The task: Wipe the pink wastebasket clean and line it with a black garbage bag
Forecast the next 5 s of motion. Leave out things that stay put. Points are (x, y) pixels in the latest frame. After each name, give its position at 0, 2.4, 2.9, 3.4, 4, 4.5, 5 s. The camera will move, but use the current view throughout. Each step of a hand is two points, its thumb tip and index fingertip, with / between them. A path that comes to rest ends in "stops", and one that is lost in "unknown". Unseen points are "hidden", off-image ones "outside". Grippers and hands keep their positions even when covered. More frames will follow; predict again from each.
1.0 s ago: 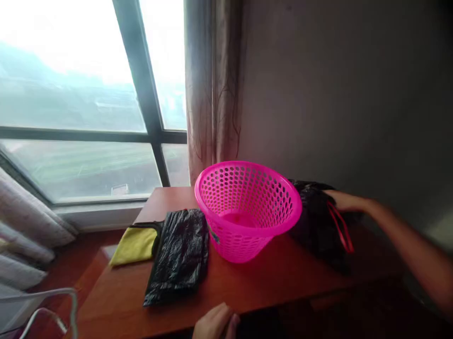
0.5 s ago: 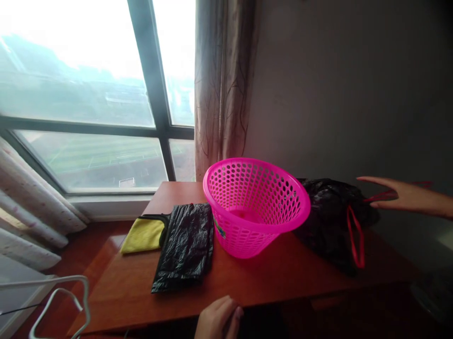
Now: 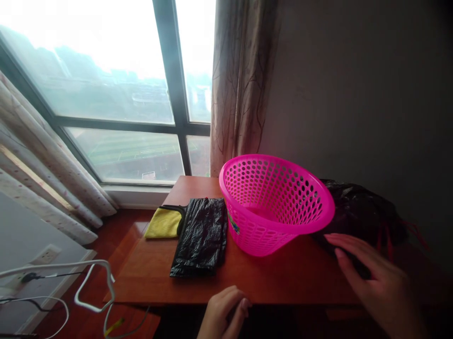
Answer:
yellow cloth with black trim: (166, 222) (235, 272) (259, 254) (294, 230) (269, 225) (276, 229) (285, 230)
right hand: (329, 258)/(319, 248) (257, 291)/(238, 275) unknown

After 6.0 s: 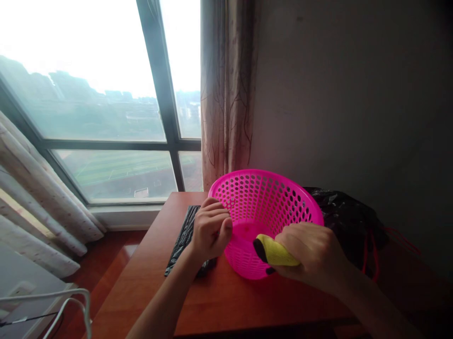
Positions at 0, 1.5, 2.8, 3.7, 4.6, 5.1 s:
yellow cloth with black trim: (277, 251) (281, 253) (282, 253) (284, 254) (278, 252) (288, 260)
left hand: (236, 221)/(223, 240) (218, 235)/(223, 211) (219, 236)/(215, 215) (220, 234)/(220, 218) (232, 264)/(236, 243) (220, 251)/(225, 239)
right hand: (272, 255)/(282, 253) (274, 254)/(288, 254) (276, 254)/(287, 253) (277, 253)/(287, 253) (270, 255)/(282, 255) (282, 265)/(288, 258)

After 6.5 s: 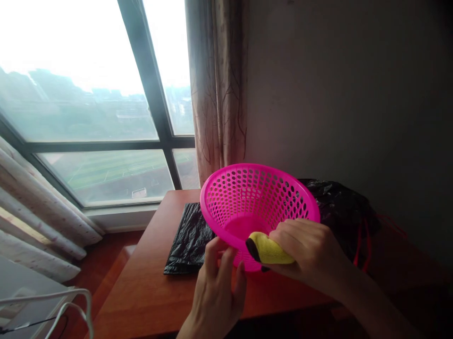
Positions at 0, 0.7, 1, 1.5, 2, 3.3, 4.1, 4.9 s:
yellow cloth with black trim: (270, 249) (288, 255) (266, 251) (259, 250) (281, 249) (293, 244) (274, 255) (271, 257)
left hand: (236, 264)/(240, 247) (195, 239)/(201, 233) (227, 266)/(238, 250) (222, 234)/(227, 236) (204, 197)/(209, 201) (206, 210)/(216, 214) (221, 242)/(232, 245) (227, 265)/(247, 251)
right hand: (264, 256)/(275, 249) (281, 256)/(287, 249) (261, 260)/(265, 248) (255, 256)/(260, 248) (274, 255)/(279, 245) (283, 253)/(286, 239) (269, 269)/(269, 249) (265, 270)/(264, 247)

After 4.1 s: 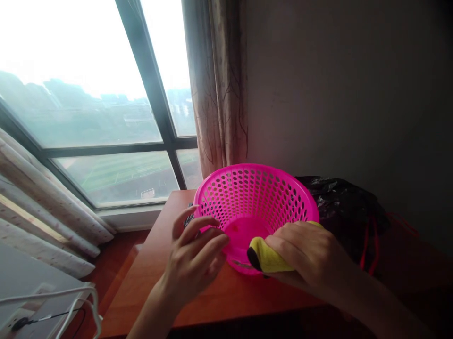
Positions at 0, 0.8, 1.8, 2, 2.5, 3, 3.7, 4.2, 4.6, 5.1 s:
pink perforated wastebasket: (254, 218) (261, 214) (259, 211) (259, 210) (263, 218) (263, 218) (253, 217) (257, 225) (266, 224) (255, 222)
yellow cloth with black trim: (272, 254) (269, 256) (273, 266) (265, 268) (258, 264) (265, 262) (239, 251) (264, 203) (247, 240) (272, 197)
left hand: (220, 241)/(229, 244) (226, 263)/(244, 249) (217, 252)/(224, 245) (247, 270)/(251, 269) (232, 266)/(238, 278) (232, 260)/(237, 272) (230, 265)/(234, 278) (225, 261)/(229, 274) (228, 262)/(232, 275) (236, 266)/(238, 281)
right hand: (266, 268)/(267, 248) (262, 268)/(261, 246) (273, 273)/(263, 260) (262, 285)/(255, 260) (262, 257)/(257, 238) (281, 284)/(253, 256) (247, 266)/(230, 247) (271, 205)/(257, 197) (251, 255)/(242, 246) (284, 194)/(280, 191)

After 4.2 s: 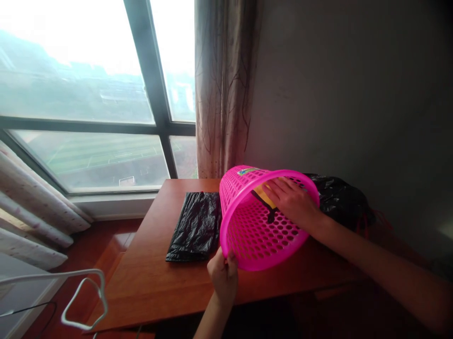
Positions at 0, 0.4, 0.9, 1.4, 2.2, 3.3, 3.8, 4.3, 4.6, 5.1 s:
pink perforated wastebasket: (263, 216) (272, 215) (261, 212) (263, 211) (279, 218) (269, 211) (268, 202) (260, 183) (261, 181) (263, 185)
yellow cloth with black trim: (269, 195) (249, 230) (279, 189) (258, 233) (275, 227) (273, 211) (281, 190) (258, 189) (270, 193) (289, 217)
left hand: (231, 250)/(235, 262) (235, 250)/(238, 263) (244, 254)/(245, 268) (238, 252)/(240, 266) (241, 250)/(243, 263) (226, 229)/(227, 248) (224, 206)/(226, 224) (231, 176)/(232, 186) (236, 179)/(237, 189) (237, 191)/(225, 210)
right hand: (276, 197)/(262, 188) (253, 244)/(244, 236) (292, 186)/(289, 183) (262, 240)/(248, 233) (275, 237)/(267, 226) (275, 218)/(262, 215) (280, 198)/(278, 197) (270, 198)/(247, 193) (280, 211)/(265, 198) (288, 231)/(287, 224)

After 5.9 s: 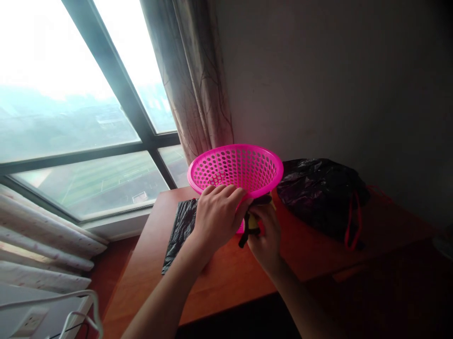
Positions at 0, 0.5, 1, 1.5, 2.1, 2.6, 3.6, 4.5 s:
yellow cloth with black trim: (254, 217) (250, 233) (264, 210) (264, 208) (257, 227) (272, 202) (263, 225) (272, 221)
left hand: (249, 201)/(244, 202) (251, 200)/(246, 199) (251, 199)/(246, 199) (250, 200)/(245, 200) (250, 200)/(246, 199) (248, 199)/(242, 198) (223, 197)/(214, 208) (242, 190)/(244, 189)
right hand: (248, 220)/(247, 211) (247, 237)/(243, 231) (261, 205)/(266, 199) (258, 215)/(258, 210) (252, 229)/(253, 225) (268, 203)/(267, 195) (262, 227)/(260, 219) (269, 224)/(271, 216)

